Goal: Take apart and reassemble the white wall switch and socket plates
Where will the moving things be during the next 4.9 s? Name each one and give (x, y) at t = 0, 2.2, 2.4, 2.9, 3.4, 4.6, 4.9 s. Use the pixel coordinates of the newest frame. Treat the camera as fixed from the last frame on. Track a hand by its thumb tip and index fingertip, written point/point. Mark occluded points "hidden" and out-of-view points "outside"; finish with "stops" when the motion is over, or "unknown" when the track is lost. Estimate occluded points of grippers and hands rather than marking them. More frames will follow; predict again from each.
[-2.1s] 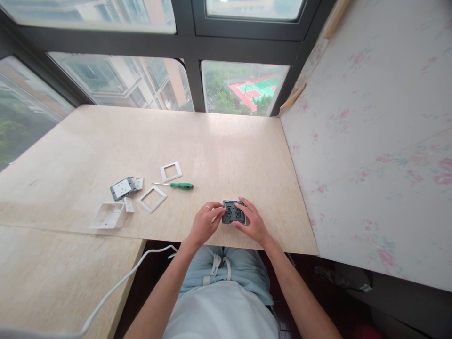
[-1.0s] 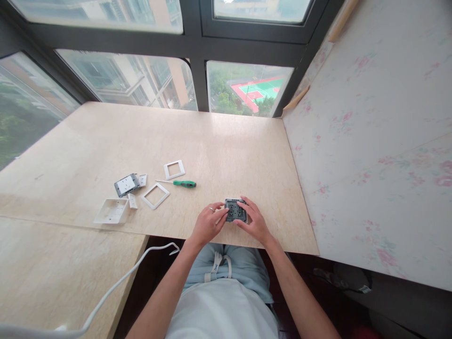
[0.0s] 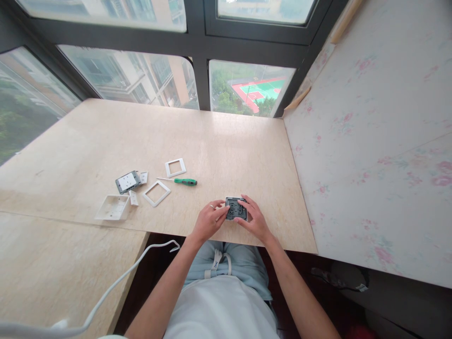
green-handled screwdriver: (182, 181) (184, 177) (194, 174) (262, 192) (279, 205) (262, 198) (258, 200)
left hand: (225, 212)/(230, 208) (234, 222)/(231, 206) (234, 223)/(231, 198) (233, 222)/(230, 197) (236, 225)/(227, 191) (243, 223)/(242, 198) (243, 223)/(241, 198)
right hand: (235, 218)/(237, 201) (189, 181)/(190, 177) (201, 176)/(205, 170) (282, 189)/(274, 181) (293, 209)/(283, 198) (274, 200)/(266, 191) (259, 206)/(263, 192)

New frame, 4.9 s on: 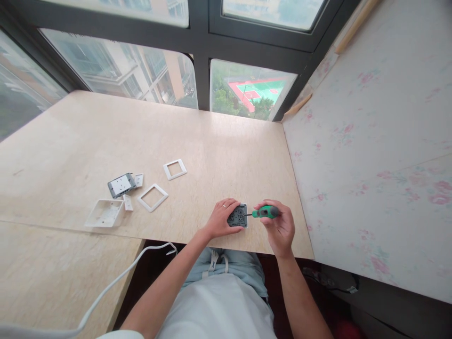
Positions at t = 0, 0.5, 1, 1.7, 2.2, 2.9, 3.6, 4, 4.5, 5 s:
green-handled screwdriver: (263, 212) (255, 212) (258, 211) (254, 214) (260, 215) stops
right hand: (263, 217)/(268, 203) (260, 221)/(256, 200) (260, 212)/(257, 203) (261, 214)/(257, 198) (264, 215)/(265, 199) (266, 215)/(263, 201) (266, 218)/(258, 201) (259, 217)/(257, 204) (252, 219)/(256, 205) (259, 220)/(258, 207)

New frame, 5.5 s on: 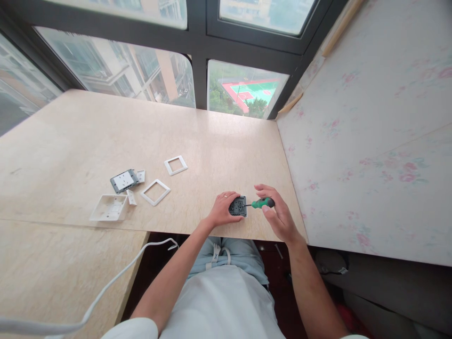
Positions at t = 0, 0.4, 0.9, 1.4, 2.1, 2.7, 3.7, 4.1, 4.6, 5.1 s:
green-handled screwdriver: (260, 203) (260, 199) (257, 198) (258, 198) (257, 202) (257, 199) (255, 198) (258, 195) (255, 195) (254, 200)
right hand: (264, 204)/(257, 193) (258, 202)/(257, 186) (252, 202)/(253, 188) (255, 201)/(256, 189) (259, 206)/(258, 198) (261, 204)/(255, 185) (255, 200)/(250, 193) (252, 197)/(255, 191) (244, 192)/(252, 189) (252, 206)/(249, 200)

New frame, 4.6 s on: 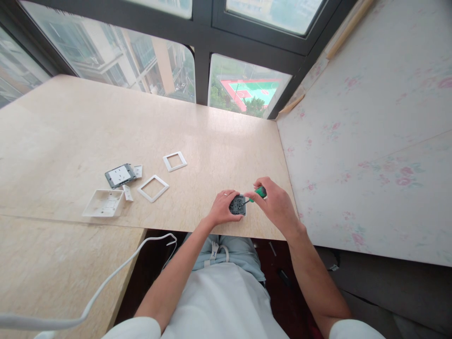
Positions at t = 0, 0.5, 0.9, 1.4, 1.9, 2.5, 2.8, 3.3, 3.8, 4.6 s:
green-handled screwdriver: (258, 194) (256, 199) (260, 194) (262, 194) (269, 203) (270, 204) (268, 207) (265, 198) (246, 188) (218, 177)
left hand: (241, 217)/(241, 194) (241, 217)/(241, 195) (241, 217)/(241, 195) (241, 217)/(241, 195) (241, 217)/(238, 186) (232, 218)/(228, 190) (232, 216)/(229, 192) (233, 211)/(230, 187) (239, 195)/(237, 184) (224, 181)/(216, 173)
right hand: (248, 191)/(254, 188) (255, 205)/(251, 199) (250, 198)/(260, 192) (256, 196)/(264, 190) (267, 197)/(272, 193) (273, 198)/(277, 194) (270, 200)/(273, 196) (263, 193)/(267, 190) (236, 187)/(237, 185) (229, 210)/(227, 201)

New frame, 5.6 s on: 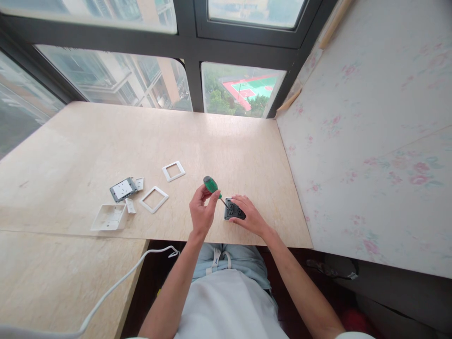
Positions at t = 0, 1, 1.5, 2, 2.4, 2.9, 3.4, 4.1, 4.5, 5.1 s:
green-handled screwdriver: (213, 188) (224, 189) (227, 192) (226, 191) (230, 192) (230, 192) (228, 195) (229, 195) (225, 192) (228, 197)
left hand: (219, 191)/(213, 185) (230, 194)/(224, 180) (231, 194)/(232, 189) (227, 192)/(230, 191) (235, 196)/(231, 188) (226, 184)/(234, 187) (222, 182)/(237, 193) (223, 186)/(236, 183) (239, 193)/(225, 185) (220, 187)/(233, 184)

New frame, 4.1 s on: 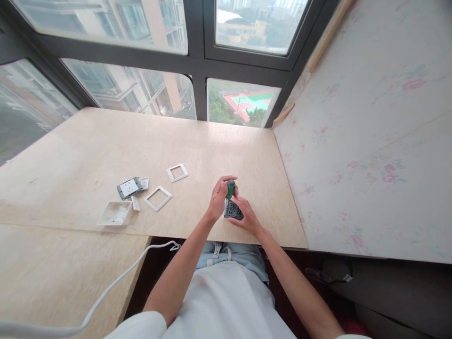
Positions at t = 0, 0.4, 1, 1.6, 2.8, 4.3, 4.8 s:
left hand: (225, 182)/(236, 182) (239, 189)/(227, 183) (223, 183)/(234, 182) (225, 181)/(234, 188) (227, 184)/(231, 185) (230, 182)/(237, 191) (239, 188)/(231, 185)

